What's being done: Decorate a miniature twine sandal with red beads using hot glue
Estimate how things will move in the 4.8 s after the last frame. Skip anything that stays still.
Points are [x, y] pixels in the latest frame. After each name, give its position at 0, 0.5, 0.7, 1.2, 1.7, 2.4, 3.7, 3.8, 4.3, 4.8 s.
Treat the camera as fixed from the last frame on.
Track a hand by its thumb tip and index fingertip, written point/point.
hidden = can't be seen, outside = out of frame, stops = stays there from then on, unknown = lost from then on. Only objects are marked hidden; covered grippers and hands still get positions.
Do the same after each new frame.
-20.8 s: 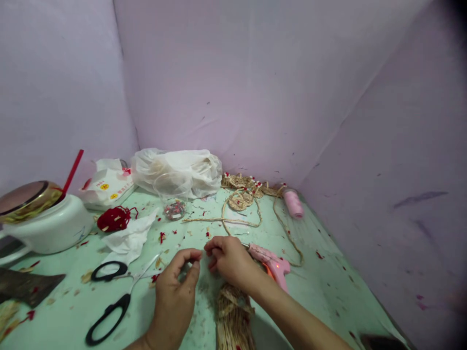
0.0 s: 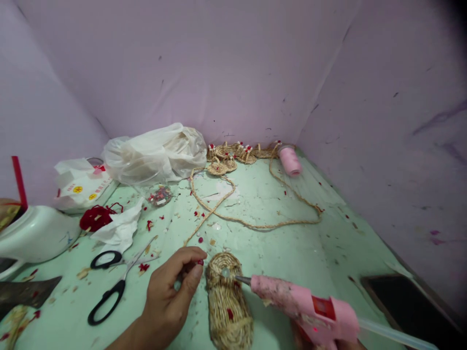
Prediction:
pink hot glue gun: hidden hidden hidden [279, 220] [269, 215] stops
small red bead: [201, 262] [200, 261] [199, 261] [197, 258] [203, 285] [210, 319] [233, 279] stops
left hand: [196, 269]/[201, 260] [196, 269]/[200, 258] [196, 266]/[201, 259] [201, 260]/[197, 257] [205, 280]/[211, 287] [213, 310]/[206, 331] [206, 286]/[213, 277] stops

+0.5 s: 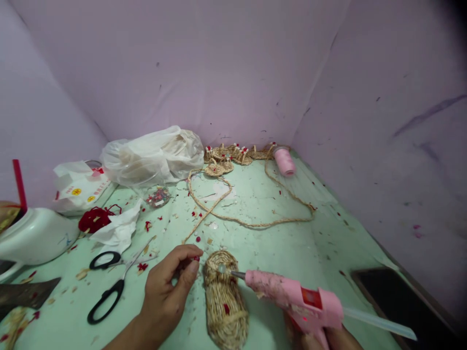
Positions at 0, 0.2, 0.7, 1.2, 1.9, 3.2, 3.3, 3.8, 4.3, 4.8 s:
pink hot glue gun: hidden hidden [274, 218] [265, 214] stops
small red bead: [197, 259] [196, 259] [194, 256] [200, 280] [206, 310] [228, 275] stops
left hand: [193, 267]/[197, 257] [194, 264]/[198, 257] [198, 258]/[195, 256] [201, 274]/[207, 282] [209, 301]/[202, 322] [203, 283]/[210, 273] [203, 284]/[210, 274] [204, 282]/[211, 273] [203, 281]/[210, 273] [203, 278]/[209, 272]

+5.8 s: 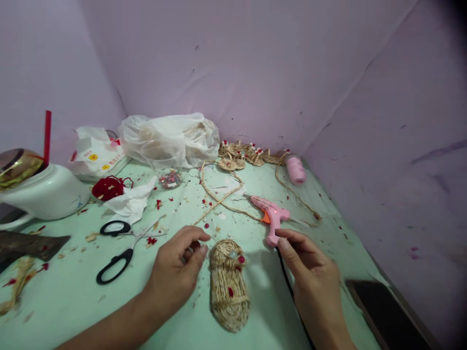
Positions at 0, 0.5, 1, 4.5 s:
left hand: [202, 244]/[207, 242] [206, 226]/[209, 229] [207, 220]/[206, 224] [217, 250]/[221, 252]
right hand: [280, 241]/[277, 235] [273, 233]/[280, 238] [275, 228]/[282, 225] unknown

